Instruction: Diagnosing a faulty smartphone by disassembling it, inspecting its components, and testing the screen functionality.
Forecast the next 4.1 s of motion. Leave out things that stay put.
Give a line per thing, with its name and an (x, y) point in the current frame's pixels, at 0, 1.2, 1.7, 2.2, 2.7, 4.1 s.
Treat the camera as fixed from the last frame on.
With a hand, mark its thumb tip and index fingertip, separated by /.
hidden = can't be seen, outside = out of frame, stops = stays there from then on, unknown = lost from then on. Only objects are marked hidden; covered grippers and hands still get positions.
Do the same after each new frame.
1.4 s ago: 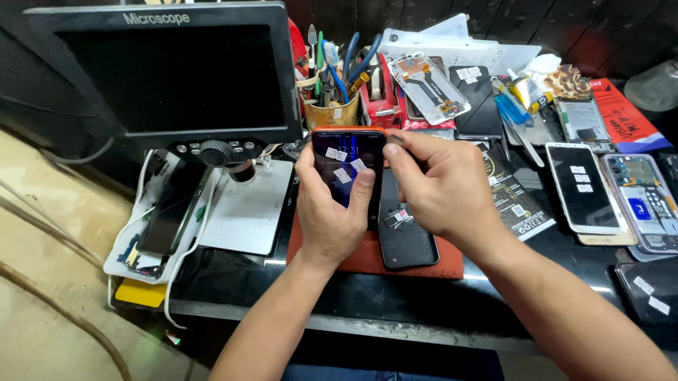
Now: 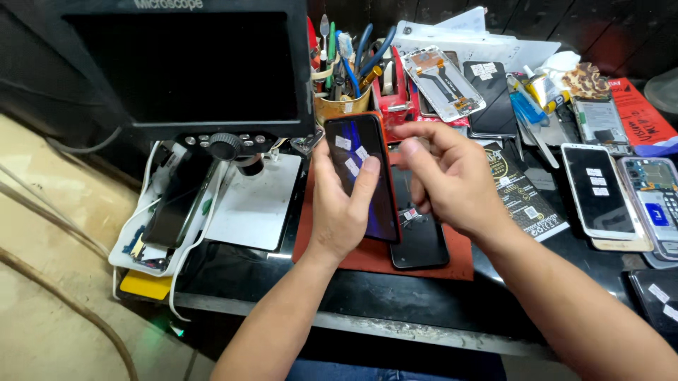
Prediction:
orange-edged smartphone with three stickers: (362, 178) (342, 212) (346, 199) (334, 222) (335, 221) (312, 248)
white charging cable: (189, 250) (208, 269) (156, 318) (154, 330) (155, 321) (160, 309)
small thin metal pry pick: hidden hidden hidden (374, 227) hidden (367, 248)
left hand: (379, 164)/(344, 131) (268, 346)/(273, 335) (290, 341)/(296, 354) (284, 313)/(299, 321) (287, 307)/(299, 315) (337, 303)/(244, 276)
right hand: (410, 144)/(396, 134) (351, 218)/(356, 219) (356, 214)/(360, 203) (347, 234)/(351, 226) (341, 242)/(350, 229) (348, 264)/(322, 255)

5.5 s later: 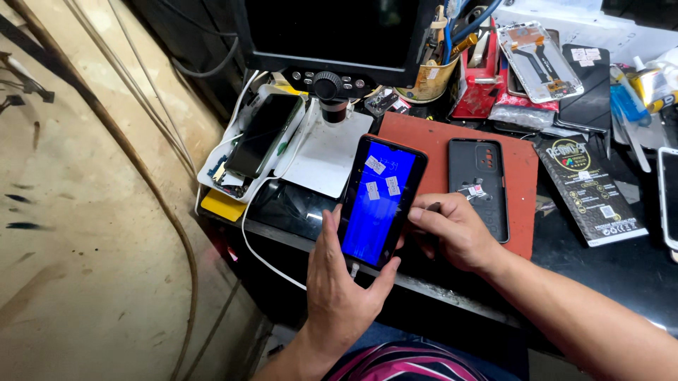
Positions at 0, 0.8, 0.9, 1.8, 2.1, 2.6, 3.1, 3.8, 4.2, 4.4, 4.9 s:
orange-edged smartphone with three stickers: (380, 202) (379, 200) (379, 200) (380, 201) (384, 203) (385, 202) (395, 185) (420, 185) (436, 196) stops
white charging cable: (244, 222) (243, 221) (243, 220) (244, 220) (246, 219) (247, 218) (248, 216) (268, 187) stops
small thin metal pry pick: (433, 207) (431, 202) (431, 202) (433, 204) (437, 208) (437, 209) (447, 199) (471, 213) (494, 222) hidden hidden
left hand: (397, 257)/(326, 216) (396, 250)/(327, 215) (395, 251)/(325, 213) (395, 251)/(328, 217) (398, 252)/(330, 221) (396, 249)/(330, 219) (365, 253)/(352, 244) (404, 223)/(356, 163) (451, 247)/(402, 160) (449, 251)/(399, 167) (455, 248)/(400, 167)
right hand: (410, 213)/(407, 234) (408, 206)/(399, 228) (407, 208)/(398, 230) (409, 210)/(399, 232) (412, 214)/(403, 232) (412, 214)/(405, 230) (413, 197)/(422, 219) (433, 205)/(436, 223) (460, 214)/(444, 217) (462, 216)/(438, 198) (466, 211)/(446, 225)

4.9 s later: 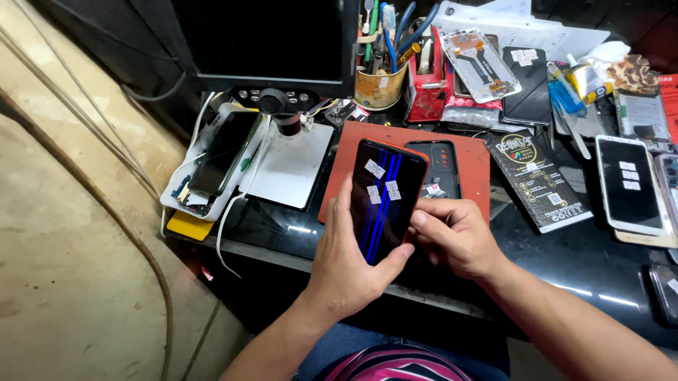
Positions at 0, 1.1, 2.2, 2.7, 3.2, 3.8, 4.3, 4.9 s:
orange-edged smartphone with three stickers: (385, 203) (385, 200) (401, 179) stops
left hand: (407, 250)/(349, 177) (407, 247)/(332, 170) (419, 226)/(352, 143) stops
right hand: (415, 214)/(401, 229) (416, 212)/(404, 230) (429, 194)/(417, 215) stops

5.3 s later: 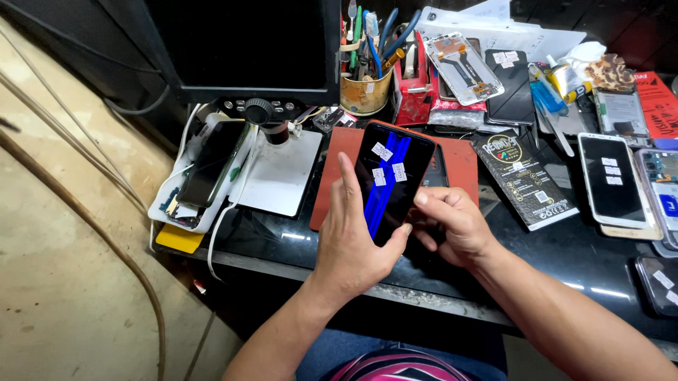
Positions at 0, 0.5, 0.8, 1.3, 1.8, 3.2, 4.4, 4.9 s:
orange-edged smartphone with three stickers: (389, 184) (384, 185) (381, 186) (387, 189) (373, 190) (374, 187) (365, 187) (359, 185)
left hand: (408, 228)/(340, 156) (403, 228)/(332, 155) (374, 216)/(338, 167) (364, 220)/(349, 172) (354, 219)/(330, 174) (360, 214)/(334, 165) (354, 210)/(325, 159) (397, 206)/(328, 147)
right hand: (416, 198)/(404, 216) (411, 198)/(412, 221) (416, 188)/(398, 175) (423, 188)/(407, 177) (406, 198)/(412, 173) (407, 195)/(415, 166) (399, 203)/(400, 175) (386, 223)/(390, 198)

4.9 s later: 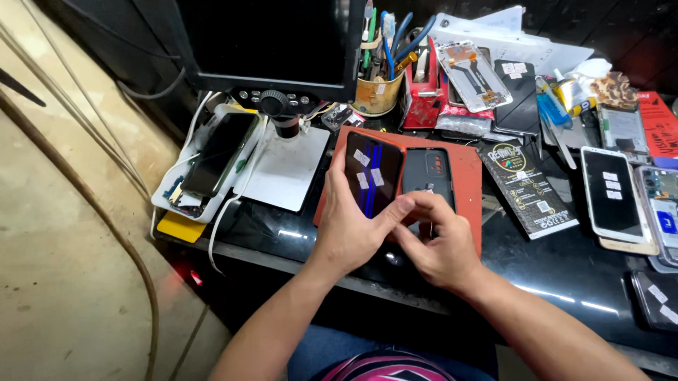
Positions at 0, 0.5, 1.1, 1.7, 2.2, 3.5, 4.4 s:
orange-edged smartphone with three stickers: (372, 184) (379, 174) (391, 186) (382, 188) (378, 188) (387, 186) (396, 192)
left hand: (410, 207)/(342, 145) (403, 201)/(367, 125) (414, 212)/(394, 137) (411, 204)/(400, 142) (419, 198)/(396, 142) (419, 202)/(413, 143) (429, 216)/(425, 146)
right hand: (394, 224)/(400, 200) (446, 178)/(433, 169) (442, 189)/(430, 176) (436, 191)/(427, 183) (430, 189)/(423, 181) (435, 184)/(427, 172) (444, 183)/(432, 171)

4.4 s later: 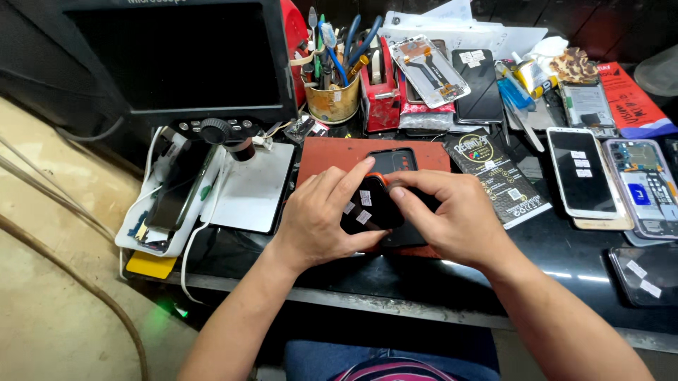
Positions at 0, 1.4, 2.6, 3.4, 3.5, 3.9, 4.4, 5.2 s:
orange-edged smartphone with three stickers: (352, 206) (342, 216) (334, 213) (327, 203) stops
small thin metal pry pick: (389, 186) (392, 198) hidden hidden hidden (380, 216) (379, 222) (368, 219)
left hand: (390, 225)/(372, 157) (381, 239)/(381, 175) (381, 234)/(388, 176) (297, 176)/(285, 164) (307, 175)/(288, 160) (330, 175)/(304, 160) (337, 177)/(302, 158) (336, 184)/(294, 166)
right hand: (397, 192)/(384, 181) (400, 201)/(387, 195) (385, 241)/(375, 202) (360, 241)/(360, 212) (365, 249)/(359, 212) (380, 222)/(369, 220) (381, 229)/(372, 224) (372, 223)/(363, 215)

